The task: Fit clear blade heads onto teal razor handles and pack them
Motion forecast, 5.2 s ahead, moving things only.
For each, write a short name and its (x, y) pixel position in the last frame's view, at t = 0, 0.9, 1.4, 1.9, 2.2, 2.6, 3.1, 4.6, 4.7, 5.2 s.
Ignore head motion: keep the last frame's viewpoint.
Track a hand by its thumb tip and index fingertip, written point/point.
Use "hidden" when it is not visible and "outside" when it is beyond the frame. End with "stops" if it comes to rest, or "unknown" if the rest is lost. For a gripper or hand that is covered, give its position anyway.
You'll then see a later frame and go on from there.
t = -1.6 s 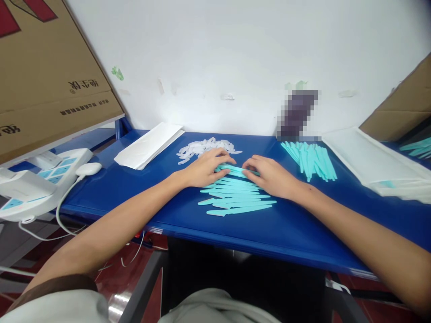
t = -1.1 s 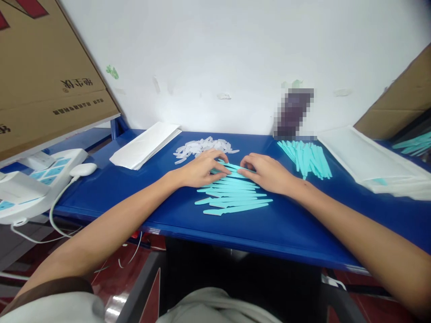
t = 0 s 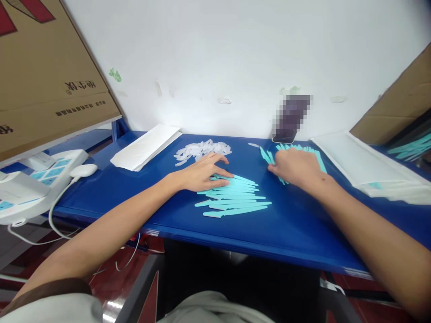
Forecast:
teal razor handle: hidden hidden hidden hidden hidden hidden (232, 174) (241, 161) (240, 165) (237, 165)
left hand: (229, 185)/(234, 180) (215, 156)/(217, 159) (212, 155)/(214, 159) (213, 201)/(229, 168) (218, 201)/(231, 171) (219, 166)/(224, 163) (225, 154)/(237, 153) (217, 164)/(215, 166) (217, 165)/(215, 166) (220, 166)/(221, 169)
right hand: (271, 165)/(278, 168) (250, 147)/(254, 146) (238, 157)/(243, 160) (236, 202)/(224, 181) (232, 204)/(224, 182) (239, 181)/(230, 177) (245, 176)/(240, 178) (251, 165)/(246, 169) (249, 169)/(244, 171) (242, 167)/(237, 174)

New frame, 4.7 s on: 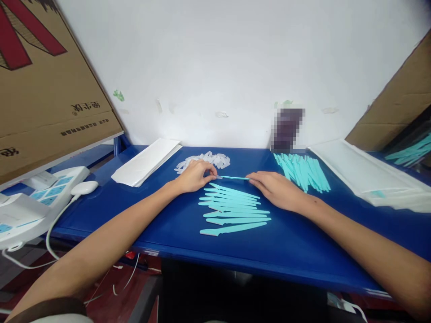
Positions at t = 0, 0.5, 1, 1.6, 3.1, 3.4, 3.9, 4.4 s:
teal razor handle: hidden hidden (234, 191) (241, 179) (239, 175) (242, 179) stops
clear blade head: hidden hidden hidden (212, 173) (222, 173) (224, 175) (227, 173) hidden
left hand: (218, 177)/(216, 178) (221, 179)/(222, 181) (221, 174)/(227, 172) (211, 173)/(212, 175) (229, 181)/(231, 174) (217, 168)/(220, 165) (209, 173)/(222, 170) (211, 167)/(213, 169)
right hand: (250, 181)/(245, 183) (243, 179)/(239, 185) (240, 191)/(240, 191) (253, 175)/(254, 181) (248, 178)/(245, 181) (249, 180)/(251, 184) (247, 182)/(244, 183) (245, 192)/(244, 193)

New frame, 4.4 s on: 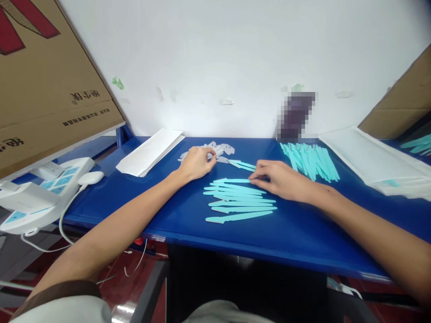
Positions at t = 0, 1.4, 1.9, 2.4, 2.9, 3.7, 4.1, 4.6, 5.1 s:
teal razor handle: (239, 180) (246, 168) (243, 168) (249, 173) stops
teal razor handle: hidden (237, 187) (237, 187) (237, 187) (237, 187) (246, 161) (249, 157) (248, 158) (250, 167)
clear blade head: (222, 160) (222, 168) (224, 169) (229, 166) (229, 166) (229, 166) (229, 166) (229, 166) hidden
left hand: (215, 157)/(217, 159) (218, 169)/(218, 171) (220, 170)/(221, 172) (222, 164)/(229, 157) (216, 164)/(222, 162) (222, 148)/(216, 149) (222, 149)/(217, 150) (224, 152)/(219, 152) (219, 153)/(234, 147)
right hand: (250, 181)/(249, 182) (257, 167)/(252, 169) (256, 168)/(252, 171) (255, 171)/(258, 166) (249, 186)/(254, 190) (262, 166)/(264, 169) (265, 162)/(267, 165) (263, 163)/(265, 166) (256, 177)/(257, 178)

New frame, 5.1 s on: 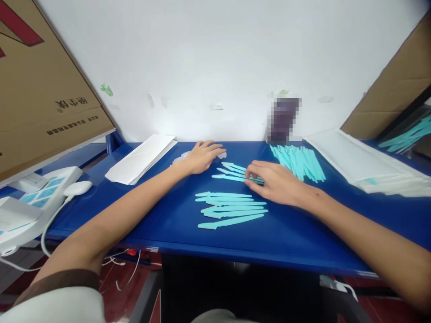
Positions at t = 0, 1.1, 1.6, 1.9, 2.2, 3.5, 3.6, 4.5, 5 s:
teal razor handle: (225, 195) (230, 160) (238, 150) (237, 151) (236, 151) (242, 157) (240, 160) (247, 160) (248, 156)
teal razor handle: (225, 199) (230, 161) (237, 157) (236, 158) (236, 158) (243, 170) stops
clear blade head: hidden (196, 143) (209, 152) (208, 152) (210, 151) hidden hidden hidden hidden
left hand: (211, 158)/(226, 152) (204, 142)/(201, 140) (206, 149)/(203, 150) (204, 147)/(202, 149) (205, 148)/(203, 149) (212, 166)/(215, 161) (213, 166)/(213, 165) (215, 160)/(213, 157) (213, 158)/(213, 156)
right hand: (248, 181)/(249, 182) (251, 168)/(252, 170) (256, 160)/(257, 165) (254, 161)/(255, 165) (255, 161)/(256, 165) (260, 160)/(259, 164) (258, 163)/(257, 165) (267, 157)/(268, 165) (268, 155)/(270, 163)

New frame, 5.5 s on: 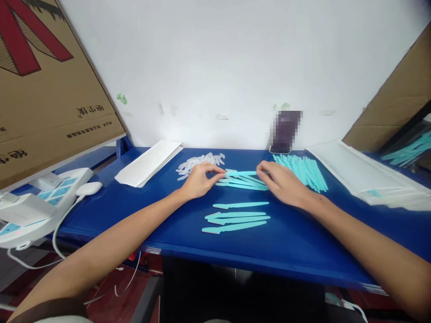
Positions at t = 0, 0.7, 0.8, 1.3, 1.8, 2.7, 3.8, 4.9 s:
teal razor handle: (241, 205) (239, 207) (239, 208) (242, 171) (240, 173) hidden hidden hidden
teal razor handle: (239, 220) (239, 220) (239, 220) (239, 220) (239, 220) (238, 221) (239, 185) (238, 183)
clear blade head: hidden hidden hidden (210, 172) (224, 170) hidden hidden hidden
clear blade head: hidden hidden hidden hidden hidden hidden (210, 184) (222, 179)
left hand: (226, 174)/(226, 175) (213, 174)/(215, 176) (213, 173)/(214, 176) (210, 171)/(208, 175) (222, 172)/(221, 173) (202, 173)/(200, 173) (207, 184)/(206, 184) (223, 180)/(223, 179)
right hand: (258, 173)/(260, 179) (244, 209)/(252, 209) (245, 207)/(252, 209) (253, 176)/(255, 180) (255, 176)/(251, 177) (241, 218)/(243, 213) (252, 194)/(255, 198) (253, 186)/(254, 190)

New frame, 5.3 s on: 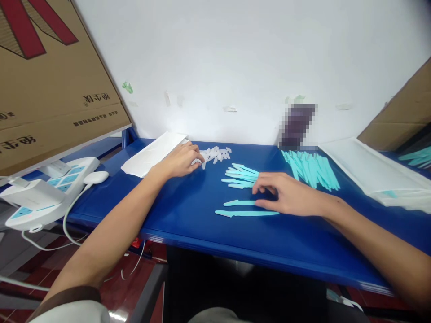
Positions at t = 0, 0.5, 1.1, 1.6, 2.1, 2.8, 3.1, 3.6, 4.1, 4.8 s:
teal razor handle: (251, 203) (251, 188) (246, 169) (248, 168) (250, 168) (248, 170) (248, 176) hidden hidden hidden
teal razor handle: (246, 214) (246, 214) (246, 214) (246, 214) (246, 214) (246, 214) (246, 214) (247, 213) (246, 198) (249, 168)
clear blade head: hidden (209, 169) (230, 164) (231, 163) (233, 164) (233, 168) (234, 174) hidden hidden hidden
left hand: (200, 163)/(203, 163) (210, 169)/(209, 170) (229, 168)/(230, 164) (230, 168)/(230, 165) (230, 167)/(232, 166) (234, 173)/(235, 169) (237, 179)/(238, 174) (216, 161)/(218, 158) unknown
right hand: (255, 201)/(257, 198) (254, 194)/(269, 199) (261, 173)/(264, 179) (262, 169)/(265, 176) (265, 166)/(269, 175) (263, 169)/(266, 176) (255, 174)/(258, 181) (254, 212)/(254, 206) (256, 200)/(265, 206) (262, 171)/(259, 173)

